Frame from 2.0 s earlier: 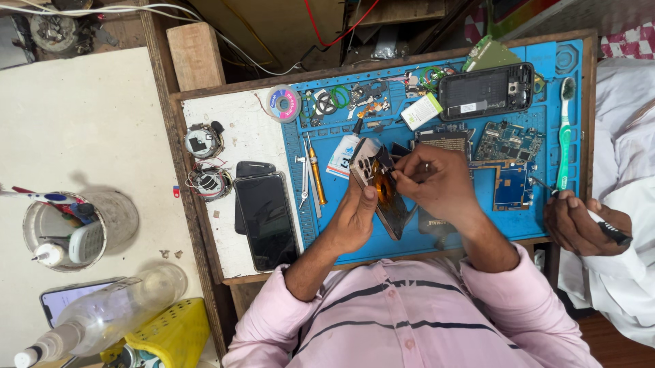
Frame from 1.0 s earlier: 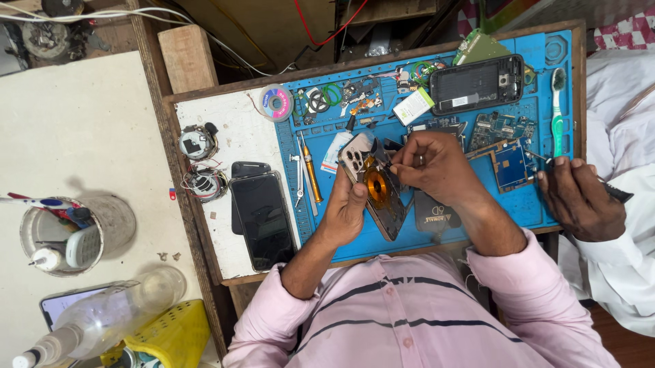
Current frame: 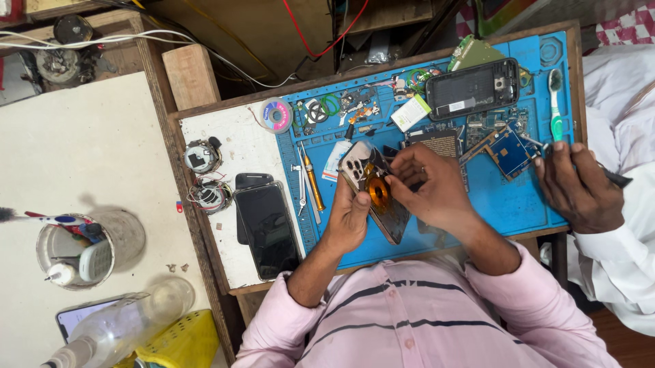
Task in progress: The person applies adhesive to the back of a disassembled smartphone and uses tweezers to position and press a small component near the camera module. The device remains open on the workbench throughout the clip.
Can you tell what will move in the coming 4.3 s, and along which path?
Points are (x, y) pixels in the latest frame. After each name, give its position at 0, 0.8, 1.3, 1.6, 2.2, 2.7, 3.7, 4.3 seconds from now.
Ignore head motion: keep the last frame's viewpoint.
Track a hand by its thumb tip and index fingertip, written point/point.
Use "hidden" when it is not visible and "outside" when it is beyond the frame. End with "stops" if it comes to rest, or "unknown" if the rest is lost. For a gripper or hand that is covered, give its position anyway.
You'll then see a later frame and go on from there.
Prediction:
smartphone with exposed copper charging coil: (376, 191) (369, 193) (363, 189) (361, 188) (362, 181) (373, 178) stops
left hand: (364, 194)/(368, 161) (348, 181)/(370, 163) (361, 187)/(369, 159) (353, 183)/(365, 157) (373, 189)/(365, 147) (390, 199)/(384, 176) (388, 197)/(390, 170) (388, 197)/(388, 173)
right hand: (390, 182)/(395, 168) (390, 176)/(413, 166) (389, 178)/(400, 164) (385, 189)/(398, 161) (395, 178)/(397, 175) (407, 177)/(408, 176) (417, 166)/(420, 161) (415, 171)/(417, 164)

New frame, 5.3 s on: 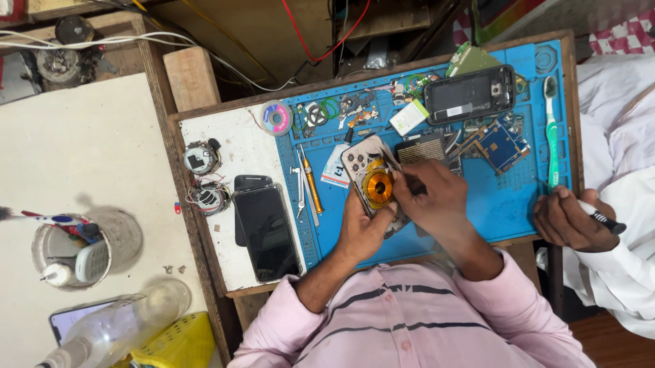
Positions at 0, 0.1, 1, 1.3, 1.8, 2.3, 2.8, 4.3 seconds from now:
smartphone with exposed copper charging coil: (377, 185) (376, 184) (373, 187) (374, 187) (378, 185) (381, 184) (383, 185) (330, 182)
left hand: (391, 208)/(387, 176) (389, 206)/(387, 176) (387, 206)/(383, 182) (389, 206)/(385, 180) (392, 208)/(381, 173) (394, 212)/(383, 173) (396, 214)/(383, 173) (352, 206)/(345, 172)
right hand: (396, 175)/(403, 168) (395, 176)/(403, 169) (398, 176)/(401, 162) (405, 176)/(412, 152) (399, 185)/(389, 169) (404, 169)/(402, 161) (400, 177)/(396, 167) (422, 180)/(419, 171)

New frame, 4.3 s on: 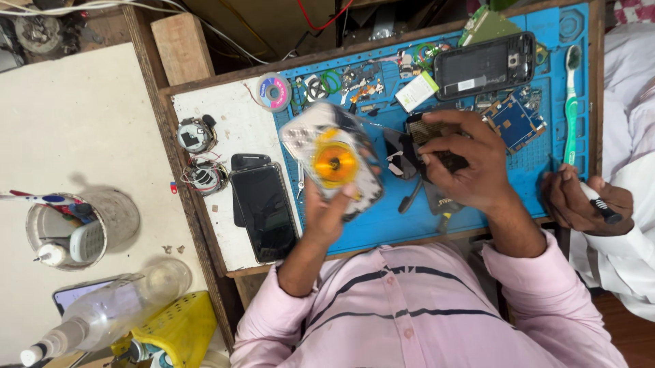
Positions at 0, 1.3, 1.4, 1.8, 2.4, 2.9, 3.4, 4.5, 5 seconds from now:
smartphone with exposed copper charging coil: (332, 160) (289, 149) (291, 149) (282, 150) (287, 148) (289, 148) (294, 146) (301, 149) (301, 147)
left hand: (355, 185)/(348, 150) (319, 169)/(292, 136) (323, 167)/(293, 136) (312, 165)/(283, 132) (315, 162)/(287, 131) (317, 163)/(292, 134) (320, 161)/(295, 131) (328, 164)/(307, 135) (326, 160)/(305, 134)
right hand: (428, 159)/(426, 149) (432, 193)/(468, 145) (426, 196)/(459, 147) (400, 153)/(397, 132) (384, 119)/(384, 110) (407, 146)/(402, 138) (377, 134)/(368, 121) (426, 138)/(424, 132) (398, 112)/(388, 102)

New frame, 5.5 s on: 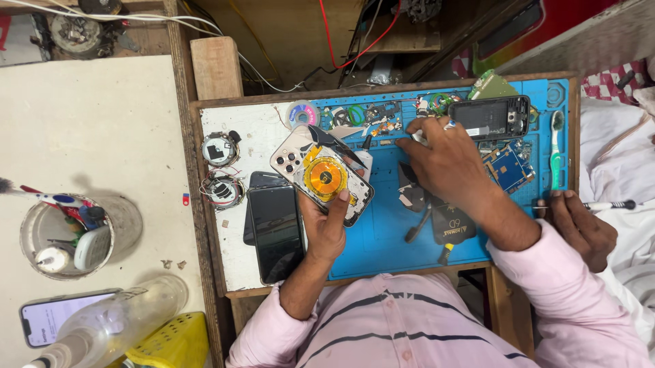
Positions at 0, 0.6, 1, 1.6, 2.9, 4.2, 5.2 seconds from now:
smartphone with exposed copper charging coil: (322, 175) (323, 175) (323, 173) (322, 174) (320, 174) (318, 176) (296, 178)
left hand: (346, 190)/(327, 161) (348, 190)/(329, 158) (347, 190)/(328, 159) (346, 190)/(328, 160) (344, 190)/(322, 159) (341, 192)/(324, 164) (322, 194)/(296, 164)
right hand: (412, 158)/(399, 143) (408, 150)/(402, 142) (406, 152)/(403, 142) (401, 152)/(401, 143) (396, 151)/(398, 144) (443, 144)/(450, 138) (482, 168)/(481, 161)

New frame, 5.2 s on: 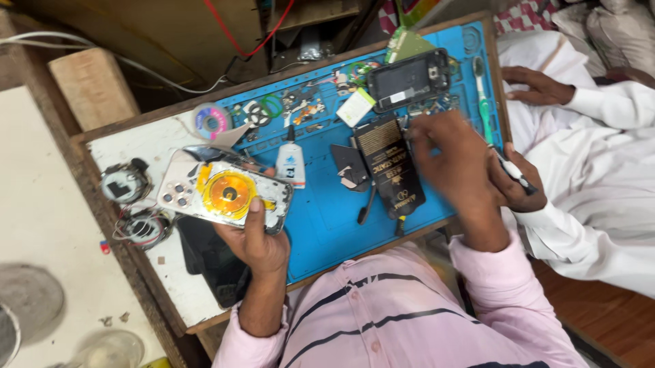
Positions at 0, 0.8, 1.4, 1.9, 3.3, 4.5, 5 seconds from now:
smartphone with exposed copper charging coil: (225, 190) (233, 185) (235, 184) stops
left hand: (258, 200)/(223, 174) (263, 193)/(232, 169) (264, 193)/(237, 170) (266, 195)/(237, 170) (267, 193)/(240, 167) stops
right hand: (418, 130)/(415, 124) (325, 136)/(326, 121) (324, 135)/(322, 124) (324, 134)/(324, 124) (323, 138)/(328, 128) (321, 132)/(323, 122) (330, 131)/(331, 125)

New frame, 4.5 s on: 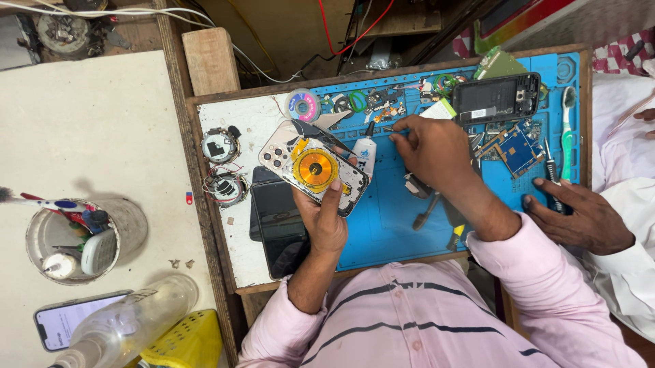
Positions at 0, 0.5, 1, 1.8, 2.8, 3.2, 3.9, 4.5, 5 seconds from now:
smartphone with exposed copper charging coil: (313, 168) (314, 168) (315, 167) (319, 148) (317, 158) (318, 163) stops
small thin metal blade: (388, 129) (395, 132) (421, 146) hidden (407, 120) (416, 122) (409, 125) (429, 121) (409, 130)
left hand: (339, 179)/(317, 152) (341, 181)/(320, 152) (340, 181)/(319, 152) (339, 154)/(316, 124) (336, 168)/(323, 144) (339, 172)/(325, 144) (338, 177)/(320, 147) stops
right hand: (394, 137)/(397, 128) (404, 137)/(407, 132) (426, 150)/(426, 152) (420, 126)/(425, 122) (415, 125)/(417, 117) (429, 127)/(420, 116) (420, 127)/(419, 119) (433, 116)/(438, 110) (421, 141)/(417, 131)

